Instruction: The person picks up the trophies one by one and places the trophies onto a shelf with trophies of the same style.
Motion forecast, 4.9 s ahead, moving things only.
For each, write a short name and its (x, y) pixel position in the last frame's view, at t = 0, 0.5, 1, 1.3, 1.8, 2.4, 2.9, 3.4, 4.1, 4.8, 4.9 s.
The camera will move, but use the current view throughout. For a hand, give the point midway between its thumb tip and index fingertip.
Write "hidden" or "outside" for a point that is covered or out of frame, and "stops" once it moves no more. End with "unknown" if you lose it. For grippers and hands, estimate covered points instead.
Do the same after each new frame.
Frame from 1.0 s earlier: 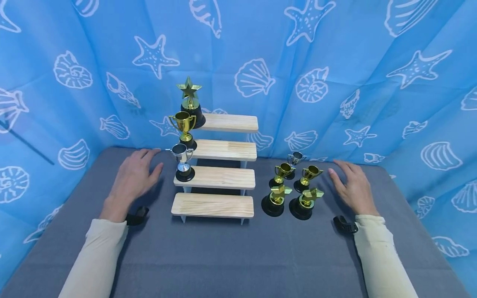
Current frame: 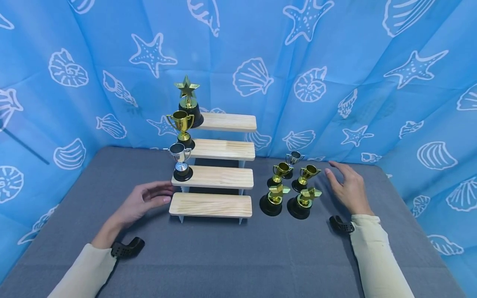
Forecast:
left hand: (175, 190) (178, 198) (179, 202) stops
right hand: (332, 166) (332, 166) (333, 166) (336, 163) (337, 159) (325, 183) (313, 191) (308, 198) (307, 202) stops

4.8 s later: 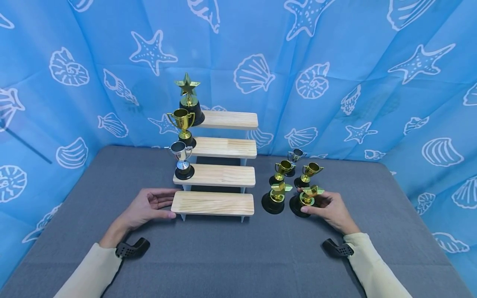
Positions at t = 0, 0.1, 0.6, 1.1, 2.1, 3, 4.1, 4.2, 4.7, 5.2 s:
gold star trophy with black base: (306, 200) (306, 200) (305, 200) (306, 199) (319, 185) (306, 157) (277, 121) (273, 120) (254, 115) (247, 115)
right hand: (308, 201) (307, 201) (306, 199) (306, 197) (319, 182) (307, 157) (276, 120) (271, 119) (253, 114) (245, 117)

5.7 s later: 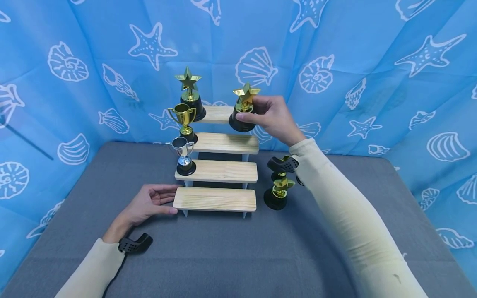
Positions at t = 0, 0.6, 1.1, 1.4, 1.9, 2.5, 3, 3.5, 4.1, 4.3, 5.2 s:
gold star trophy with black base: (244, 108) (237, 104) (232, 101) (228, 100) (222, 98) stops
right hand: (242, 112) (234, 106) (229, 105) (225, 106) (219, 103) (217, 101) (216, 101) (216, 100) (223, 96) (225, 95) (237, 97)

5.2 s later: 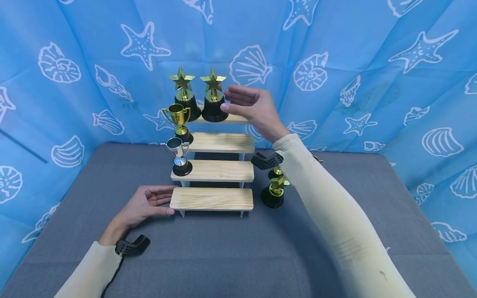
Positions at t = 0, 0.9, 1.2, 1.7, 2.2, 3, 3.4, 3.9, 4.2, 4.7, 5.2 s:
right hand: (231, 96) (258, 122) (264, 135) (270, 150) (277, 160) (282, 172) (278, 180) (276, 184) (276, 187) (277, 189) (276, 190)

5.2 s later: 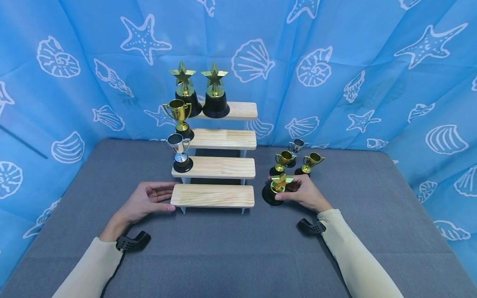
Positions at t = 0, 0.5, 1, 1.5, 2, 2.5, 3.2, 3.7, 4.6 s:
gold star trophy with black base: (277, 188) (277, 188) (276, 188) (277, 184) (280, 180) (280, 179) (284, 175) (287, 172) (283, 146)
right hand: (278, 188) (278, 188) (279, 191) (278, 184) (279, 179) (280, 178) (284, 174) (286, 170) (281, 144)

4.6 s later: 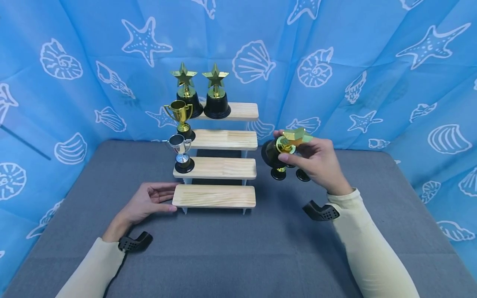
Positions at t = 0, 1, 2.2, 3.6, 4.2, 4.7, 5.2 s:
gold star trophy with black base: (284, 147) (259, 122) (246, 111) (247, 96) stops
right hand: (282, 145) (258, 122) (245, 113) (245, 99) stops

